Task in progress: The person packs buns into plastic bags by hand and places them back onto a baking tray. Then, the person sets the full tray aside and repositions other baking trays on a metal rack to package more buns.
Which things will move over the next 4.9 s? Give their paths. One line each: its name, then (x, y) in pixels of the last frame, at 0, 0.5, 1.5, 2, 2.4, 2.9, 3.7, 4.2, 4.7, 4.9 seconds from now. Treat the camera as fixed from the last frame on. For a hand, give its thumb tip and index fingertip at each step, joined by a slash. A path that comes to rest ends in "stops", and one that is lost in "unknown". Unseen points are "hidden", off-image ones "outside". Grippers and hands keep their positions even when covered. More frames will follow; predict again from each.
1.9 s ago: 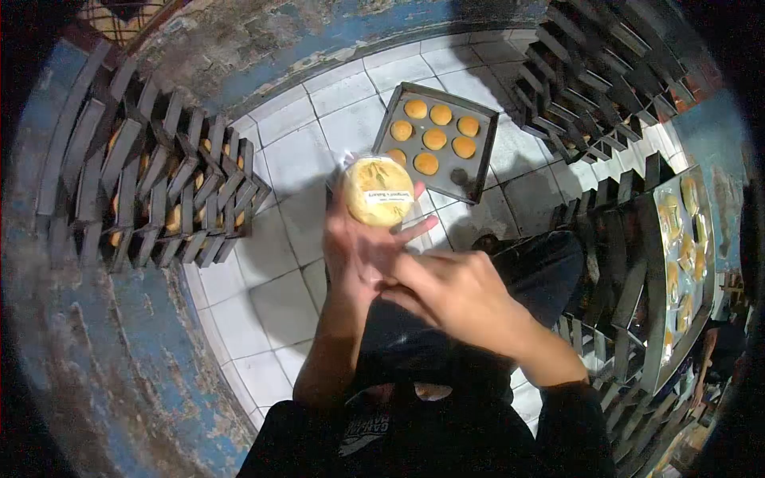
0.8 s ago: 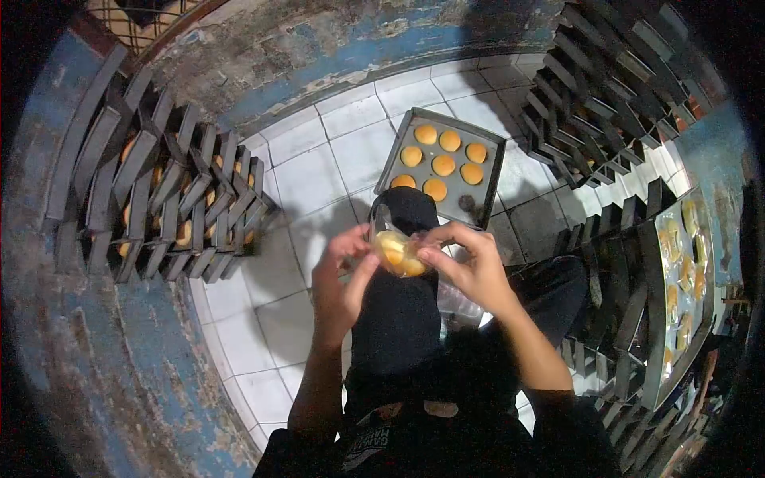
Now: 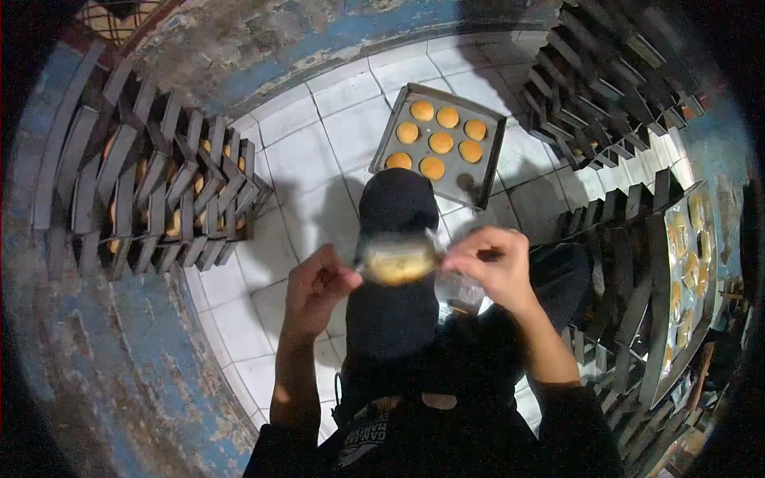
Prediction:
bun in clear plastic bag: (398, 262) (400, 275) (458, 174) stops
round golden bun: (432, 167) (432, 167) (432, 167) (432, 167) (432, 167) (432, 167) (429, 159) (452, 169) (519, 233) (512, 252)
clear printed plastic bag: hidden hidden hidden (448, 294) (466, 277) (434, 241) (385, 230) (392, 203) (402, 232) (403, 243)
left hand: (360, 270)/(343, 277) (372, 286)/(363, 290) (359, 261)/(336, 243) (398, 278)/(382, 252) (453, 297)/(450, 270) (402, 253)/(410, 260) (378, 234)/(364, 239) (376, 223)/(378, 230) (380, 253)/(376, 251) (385, 262)/(382, 258)
right hand: (446, 263)/(450, 255) (432, 273)/(431, 265) (496, 210)/(505, 186) (464, 318)/(468, 308) (502, 296)/(506, 291) (485, 238)/(457, 191) (429, 165)/(440, 155) (468, 155)/(451, 151) (516, 242)/(515, 199) (517, 286)/(510, 214)

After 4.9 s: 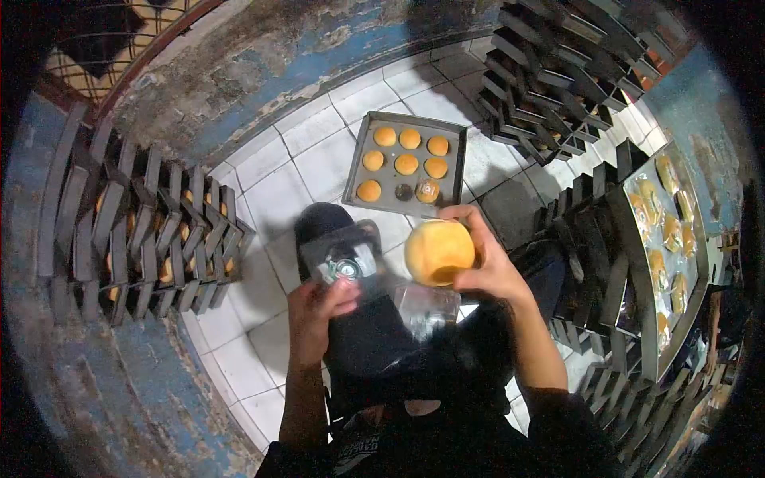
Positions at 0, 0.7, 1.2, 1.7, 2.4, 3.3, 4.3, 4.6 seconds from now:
round golden bun: (440, 252) (413, 270) (402, 325) (404, 342) (345, 250) (291, 253) (352, 317) (349, 296)
clear printed plastic bag: (355, 262) (365, 280) (399, 323) (403, 328) (352, 254) (303, 265) (355, 306) (353, 296)
left hand: (340, 280)/(341, 278) (343, 294)/(345, 283) (395, 353)/(406, 316) (406, 351)/(418, 305) (297, 250)/(336, 215) (240, 267)/(267, 228) (298, 300)/(292, 305) (319, 321)/(310, 330)
right hand: (450, 282)/(443, 218) (422, 300)/(425, 227) (428, 357)/(405, 310) (422, 376)/(412, 348) (366, 344)/(362, 322) (354, 370)/(348, 348) (361, 269)/(359, 264) (379, 303)/(382, 298)

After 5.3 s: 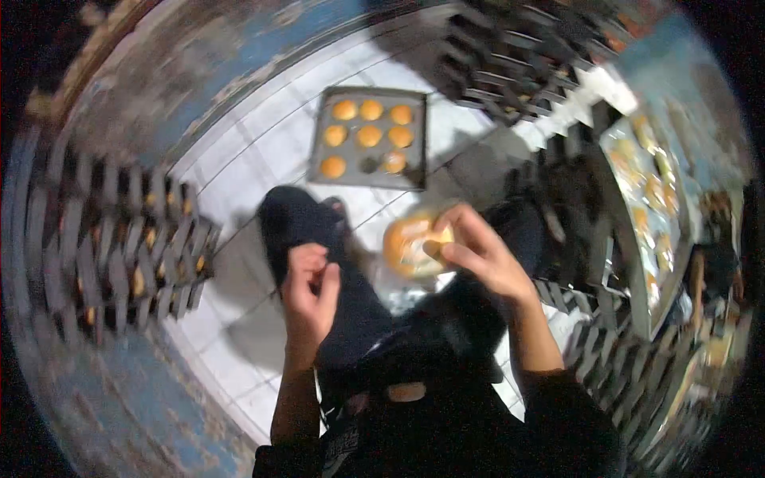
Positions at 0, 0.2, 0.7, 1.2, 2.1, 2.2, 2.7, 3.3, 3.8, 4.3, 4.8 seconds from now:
round golden bun: (416, 245) (579, 159) (683, 186) (386, 141) (364, 169) stops
clear printed plastic bag: (416, 245) (579, 159) (683, 186) (386, 141) (364, 169) stops
clear printed plastic bag: hidden hidden hidden hidden hidden hidden (391, 277) (392, 263) (404, 244) (275, 156) (289, 155)
left hand: (333, 265)/(323, 254) (440, 248)/(423, 227) (442, 246)/(415, 254) (426, 247)/(410, 256) (384, 302)/(389, 274) (387, 301)/(390, 269) (367, 251)/(361, 222) (341, 278)/(324, 244) (360, 267)/(367, 267) (243, 178)/(243, 183) (248, 171)/(245, 174)
right hand: (440, 250)/(438, 232) (617, 190)/(631, 184) (706, 239)/(709, 217) (412, 155)/(416, 142) (410, 301)/(401, 277) (415, 295)/(409, 270) (413, 281)/(426, 262) (423, 253)/(418, 253) (466, 219)/(497, 221) (411, 166)/(410, 152) (329, 164)/(339, 150)

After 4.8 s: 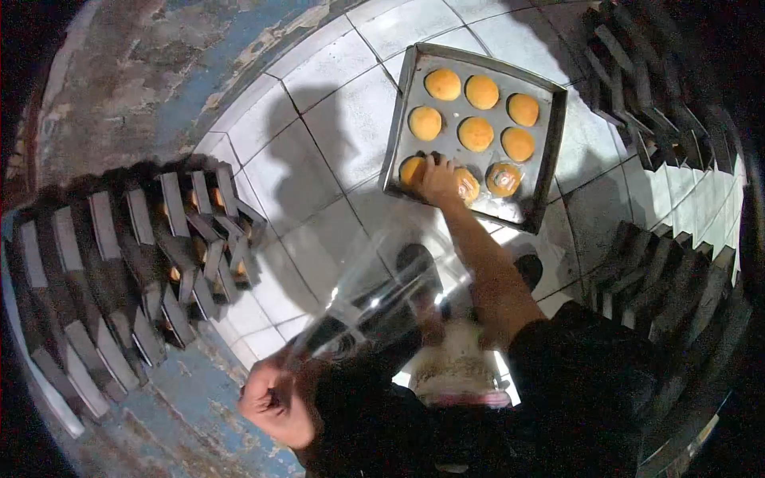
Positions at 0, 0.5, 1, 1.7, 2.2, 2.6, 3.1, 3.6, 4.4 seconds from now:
round golden bun: (415, 172) (563, 336) outside (474, 476) (500, 444) (419, 396) (367, 376) (397, 369) (411, 359)
clear printed plastic bag: (365, 299) (394, 243) (431, 315) (467, 379) (474, 314) (416, 305) (367, 312) (399, 325) (413, 345)
left hand: (291, 364)/(287, 358) (336, 442)/(321, 436) outside outside outside outside outside outside (371, 459)/(363, 453)
right hand: (416, 176)/(433, 155) (611, 410)/(597, 338) unknown

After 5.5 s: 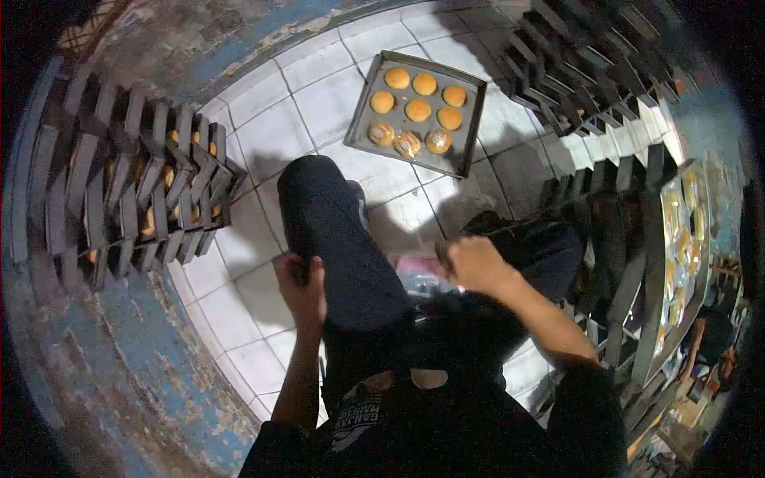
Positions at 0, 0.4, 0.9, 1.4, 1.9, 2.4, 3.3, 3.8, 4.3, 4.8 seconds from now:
round golden bun: (449, 118) (449, 118) (449, 118) (449, 118) (433, 103) (468, 148) (440, 283) (372, 200) (316, 202) (353, 233)
clear printed plastic bag: hidden (414, 279) (418, 222) (370, 204) (373, 194) (374, 194) (432, 268) (370, 205) (320, 211) (354, 227)
left hand: (315, 259)/(302, 258) (381, 286)/(361, 255) (391, 233)/(393, 235) (340, 199)/(331, 196) (337, 187)/(329, 187) (362, 189)/(360, 186) (434, 319)/(442, 247) (318, 201)/(378, 167) (262, 219)/(334, 179) (318, 255)/(303, 230)
right hand: (439, 270)/(455, 256) (440, 302)/(435, 295) (487, 192)/(510, 190) (458, 122)/(464, 121) (433, 102)/(446, 96) (497, 138)/(464, 111) (475, 295)/(476, 281) (386, 321)/(383, 293) (386, 288)/(380, 263) (375, 232)/(377, 221)

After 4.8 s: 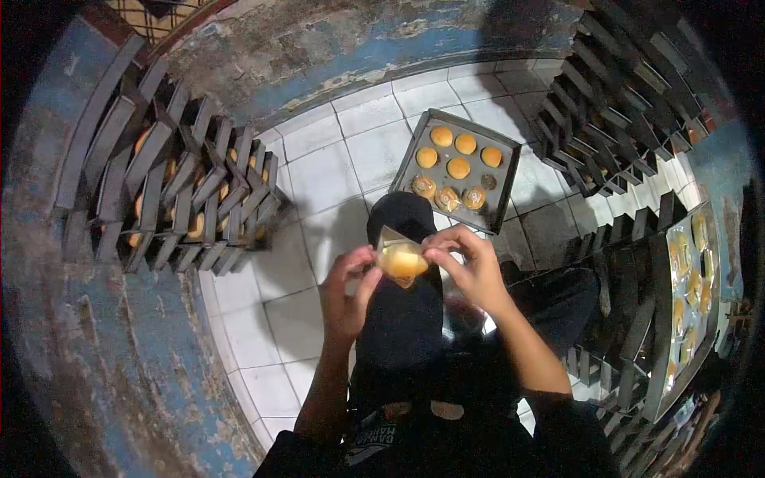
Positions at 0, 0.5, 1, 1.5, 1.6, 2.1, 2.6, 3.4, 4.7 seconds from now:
round golden bun: (403, 262) (408, 301) (406, 292) (495, 201) (510, 179) (489, 184) stops
round golden bun: (458, 168) (458, 168) (458, 168) (458, 168) (458, 168) (458, 168) (458, 168) (458, 168) (444, 161)
clear printed plastic bag: (403, 258) (408, 294) (406, 293) (495, 203) (510, 180) (489, 184) stops
clear printed plastic bag: hidden hidden hidden hidden hidden hidden (452, 315) (420, 225) (402, 229)
left hand: (376, 271)/(365, 250) (366, 270)/(354, 277) (381, 298)/(371, 308) (386, 266)/(370, 260) (382, 265)/(366, 260) (383, 267)/(365, 262) (414, 292)/(400, 275) (389, 234)/(397, 240) (387, 240)/(366, 233)
right hand: (428, 256)/(430, 247) (442, 252)/(441, 248) (438, 290)/(435, 282) (504, 202)/(515, 192) (516, 177)/(526, 174) (508, 249)/(510, 235) (465, 338)/(467, 337) (505, 209)/(504, 204) (442, 159)/(459, 149)

